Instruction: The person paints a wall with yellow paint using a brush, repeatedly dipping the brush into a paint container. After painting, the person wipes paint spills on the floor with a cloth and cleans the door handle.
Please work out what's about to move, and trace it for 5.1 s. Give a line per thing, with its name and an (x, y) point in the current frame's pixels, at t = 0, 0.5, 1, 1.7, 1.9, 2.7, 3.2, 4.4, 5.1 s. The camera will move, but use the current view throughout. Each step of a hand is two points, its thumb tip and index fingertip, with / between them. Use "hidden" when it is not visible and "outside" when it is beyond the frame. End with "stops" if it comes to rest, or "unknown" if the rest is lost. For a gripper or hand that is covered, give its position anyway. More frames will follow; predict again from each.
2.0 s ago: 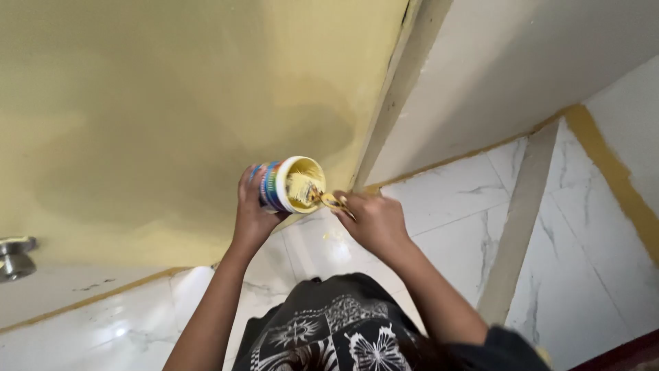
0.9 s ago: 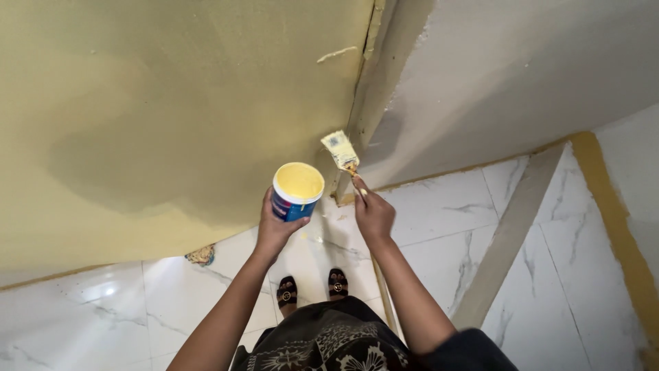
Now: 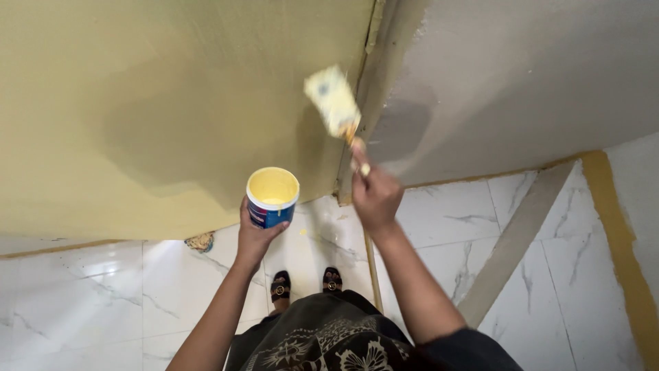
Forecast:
blue tub of yellow paint: (272, 197) (243, 201) (240, 197) (304, 191) (327, 190) (345, 198) (338, 193) (341, 193) (353, 210)
paintbrush: (345, 126) (298, 162) (335, 99) (393, 124) (384, 160) (431, 132) (393, 166) (443, 119) (400, 234)
left hand: (288, 225)/(250, 192) (261, 228)/(224, 198) (257, 223)/(224, 192) (315, 221)/(284, 184) (336, 220)/(309, 181) (354, 227)/(328, 190) (352, 220)/(322, 186) (352, 218)/(317, 186) (352, 226)/(336, 195)
right hand: (358, 169)/(355, 147) (305, 183)/(302, 169) (338, 134)/(340, 116) (393, 158)/(398, 138) (388, 186)/(390, 173) (434, 170)/(441, 155) (397, 192)/(398, 176) (437, 148)/(446, 130) (424, 250)/(426, 236)

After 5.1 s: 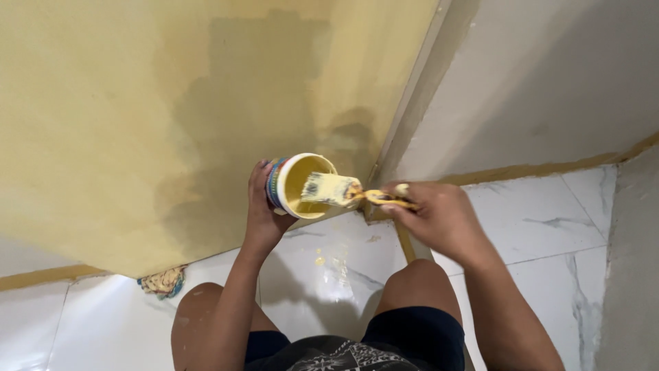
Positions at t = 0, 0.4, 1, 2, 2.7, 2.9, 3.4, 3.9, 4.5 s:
blue tub of yellow paint: (301, 187) (298, 191) (299, 135) (272, 185) (243, 194) (236, 197) (228, 199) (223, 202) (211, 211)
paintbrush: (353, 193) (323, 202) outside (298, 53) (259, 51) (262, 144) (215, 40) outside (199, 149)
left hand: (307, 211)/(270, 166) (306, 220)/(264, 178) (318, 170)/(278, 135) (291, 212)/(245, 183) (264, 219)/(216, 195) (257, 221)/(210, 197) (250, 224)/(205, 200) (245, 229)/(197, 205) (233, 235)/(184, 213)
right hand: (388, 207)/(388, 189) (347, 211)/(350, 203) outside (323, 97)/(309, 64) (290, 96)/(272, 65) (282, 165)/(270, 151) (251, 89)/(227, 60) (259, 31)/(262, 14) (245, 177)/(211, 151)

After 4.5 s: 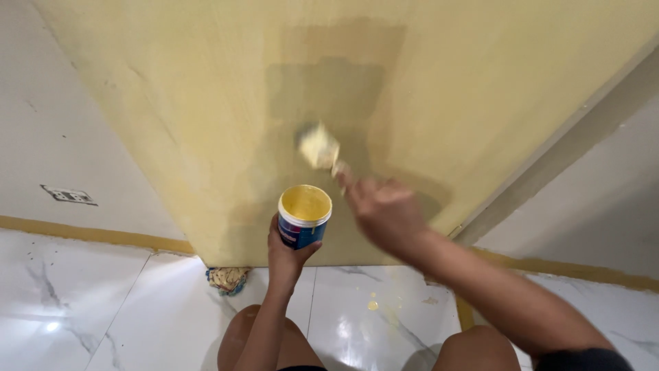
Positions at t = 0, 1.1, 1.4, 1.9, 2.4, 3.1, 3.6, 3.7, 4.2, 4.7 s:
blue tub of yellow paint: (304, 215) (300, 223) (304, 225) (307, 222) (312, 223) (341, 222) (356, 226) (360, 227) (387, 239) (419, 266)
paintbrush: (329, 160) (333, 90) (364, 98) (352, 141) (480, 35) (515, 61) (422, 157) (414, 180) (489, 241) (461, 271)
left hand: (320, 243)/(279, 212) (317, 250)/(277, 221) (321, 251)/(285, 222) (324, 245)/(288, 216) (327, 247)/(292, 220) (355, 250)/(324, 217) (371, 253)/(339, 220) (374, 254)/(342, 220) (393, 265)/(361, 224) (411, 289)/(402, 246)
right hand: (363, 193)/(341, 164) (362, 134)/(349, 109) (401, 137)/(391, 118) (378, 181)/(365, 156) (485, 60)/(490, 24) (513, 94)/(531, 57) (426, 197)/(427, 173) (420, 213)/(418, 196) (506, 276)/(493, 260) (503, 304)/(494, 280)

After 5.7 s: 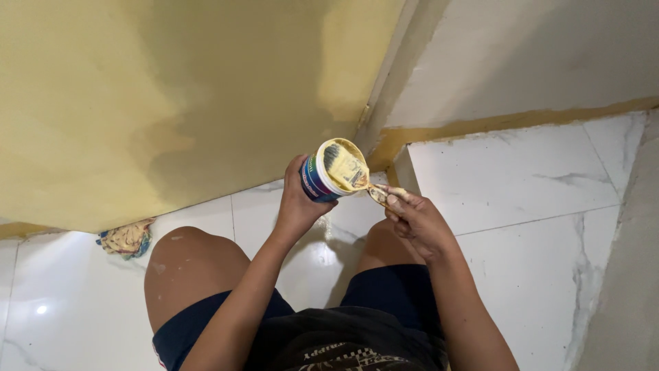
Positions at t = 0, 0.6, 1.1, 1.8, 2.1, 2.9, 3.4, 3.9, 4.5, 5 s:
blue tub of yellow paint: (332, 171) (326, 164) (317, 169) (306, 166) (302, 166) (294, 161) (291, 161) (274, 167) (230, 155) (232, 163)
paintbrush: (360, 180) (384, 132) (368, 76) (402, 19) (367, 118) (405, 73) (424, 34) outside (300, 50) (287, 142)
left hand: (336, 204)/(303, 155) (333, 197)/(299, 153) (324, 199)/(292, 162) (317, 197)/(282, 161) (313, 196)/(277, 160) (307, 192)/(272, 158) (305, 190)/(267, 156) (289, 193)/(249, 164) (251, 181)/(201, 156) (251, 188)/(207, 163)
right hand: (390, 199)/(379, 190) (403, 163)/(399, 160) (374, 124)/(371, 93) (404, 77)/(406, 39) (369, 144)/(371, 128) (402, 122)/(412, 101) (413, 83)/(425, 54) (375, 53)/(382, 10) (317, 107)/(314, 74) (296, 174)/(290, 144)

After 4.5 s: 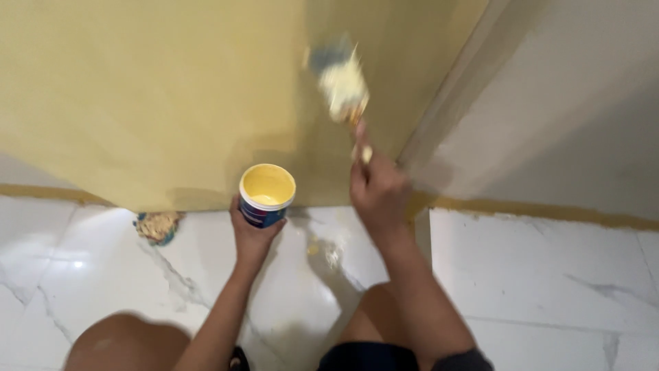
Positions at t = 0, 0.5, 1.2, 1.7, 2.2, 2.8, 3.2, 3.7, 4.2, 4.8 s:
blue tub of yellow paint: (266, 195) (267, 203) (301, 200) (312, 207) (314, 193) (315, 185) (304, 163) (301, 160) (216, 196) (208, 189)
paintbrush: (350, 108) (322, 186) (334, 138) (363, 44) (358, 181) (333, 188) (349, 168) (416, 49) (290, 168) (304, 38)
left hand: (284, 221)/(238, 195) (283, 228)/(242, 201) (305, 233)/(280, 190) (306, 241)/(295, 190) (305, 223)/(296, 169) (306, 212)/(297, 155) (301, 207)/(278, 136) (302, 207)/(273, 142) (221, 232)/(190, 184) (217, 225)/(178, 177)
right hand: (360, 160)/(362, 131) (329, 217)/(326, 188) (343, 186)/(340, 153) (364, 104)/(375, 67) (377, 216)/(377, 195) (354, 202)/(350, 188) (395, 193)/(405, 192) (449, 103)/(467, 71) (295, 199)/(299, 189) (306, 65)/(305, 74)

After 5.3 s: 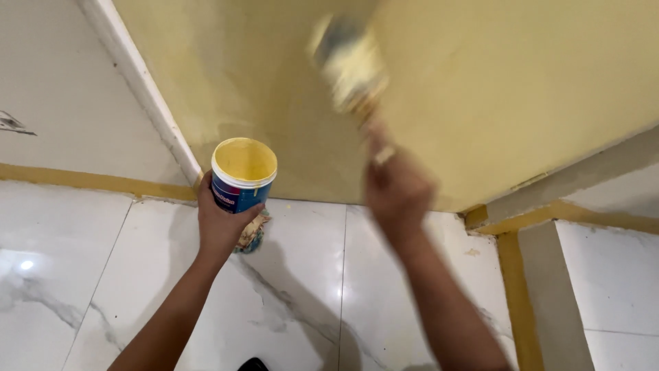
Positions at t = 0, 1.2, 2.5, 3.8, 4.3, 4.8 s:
blue tub of yellow paint: (243, 175) (203, 174) (241, 159) (210, 144) (174, 156) (184, 157)
paintbrush: (360, 98) hidden (254, 150) hidden outside outside
left hand: (261, 206)/(214, 170) (229, 201)/(173, 174) (252, 190)/(192, 138) (239, 186)/(159, 139) (207, 192)/(127, 161) (216, 193)/(137, 159)
right hand: (382, 151)/(378, 132) (405, 5)/(397, 7) (303, 173)/(277, 147) outside outside (338, 38)/outside

